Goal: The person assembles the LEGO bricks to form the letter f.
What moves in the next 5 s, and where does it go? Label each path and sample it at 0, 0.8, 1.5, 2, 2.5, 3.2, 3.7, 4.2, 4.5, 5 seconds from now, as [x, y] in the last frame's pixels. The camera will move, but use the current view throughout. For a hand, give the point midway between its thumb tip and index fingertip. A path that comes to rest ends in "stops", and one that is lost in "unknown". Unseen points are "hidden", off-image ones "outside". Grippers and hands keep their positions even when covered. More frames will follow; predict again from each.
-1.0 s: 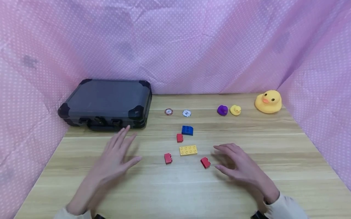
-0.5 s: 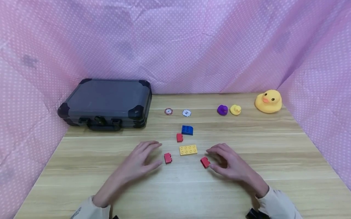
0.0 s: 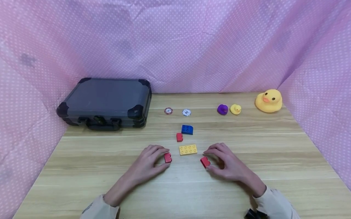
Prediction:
small red LEGO brick: [168, 158] [168, 157] [173, 159] [176, 159] [178, 160] [179, 160] [178, 160] hidden hidden hidden
small red LEGO brick: [205, 162] [204, 162] [204, 159] [204, 159] [201, 160] [187, 160] [182, 159] [180, 157] stops
left hand: [168, 159] [169, 159] [173, 161] [176, 161] stops
right hand: [205, 163] [205, 165] [205, 163] [204, 163] [202, 164] [187, 165] [180, 163] [177, 161] stops

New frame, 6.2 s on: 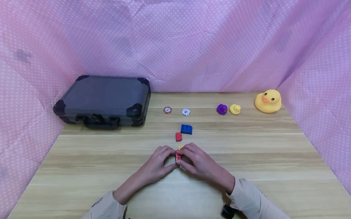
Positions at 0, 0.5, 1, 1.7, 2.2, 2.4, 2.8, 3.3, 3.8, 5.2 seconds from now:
yellow LEGO plate: [180, 147] [180, 147] [180, 147] [180, 147] [188, 150] [189, 150] [189, 149] [189, 147] [187, 150] [183, 156]
right hand: [175, 160] [175, 160] [175, 160] [187, 151] [189, 151] [189, 152] [189, 151] [190, 150] [187, 154] [182, 159]

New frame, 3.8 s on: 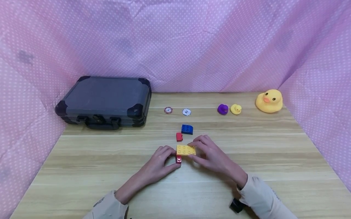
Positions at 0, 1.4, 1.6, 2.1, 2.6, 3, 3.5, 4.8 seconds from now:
yellow LEGO plate: [186, 150] [182, 156] stops
right hand: [188, 154] [182, 159] [183, 159] [182, 159] [182, 160] [182, 160] [187, 144] [180, 139]

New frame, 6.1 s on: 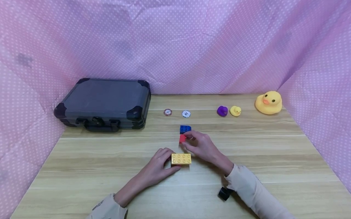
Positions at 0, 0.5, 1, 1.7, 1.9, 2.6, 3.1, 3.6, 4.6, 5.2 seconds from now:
small red LEGO brick: [182, 139] [185, 140] [184, 145] [182, 153] [181, 154] [180, 156] stops
right hand: [182, 141] [184, 143] [184, 148] [180, 155] [179, 156] [177, 159] [177, 159] [176, 160] [176, 160] [182, 151]

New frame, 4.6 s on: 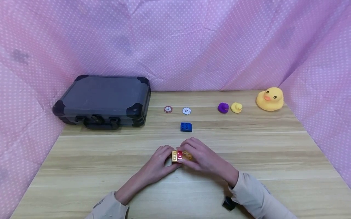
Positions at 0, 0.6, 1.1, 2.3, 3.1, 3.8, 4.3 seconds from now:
blue curved LEGO brick: [186, 127] [186, 127] [186, 127] [186, 127] [187, 131] [185, 140] [184, 148]
right hand: [177, 158] [182, 149] [189, 133] [187, 129] [188, 132] [187, 142] [186, 151]

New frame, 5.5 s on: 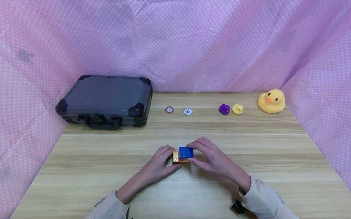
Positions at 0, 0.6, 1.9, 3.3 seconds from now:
yellow LEGO plate: hidden [176, 157] [177, 158] [184, 140]
small red LEGO brick: hidden [181, 160] hidden [182, 136]
blue curved LEGO brick: [186, 153] [186, 153] [186, 153] [185, 131]
right hand: [186, 155] [186, 155] [189, 161] [189, 141]

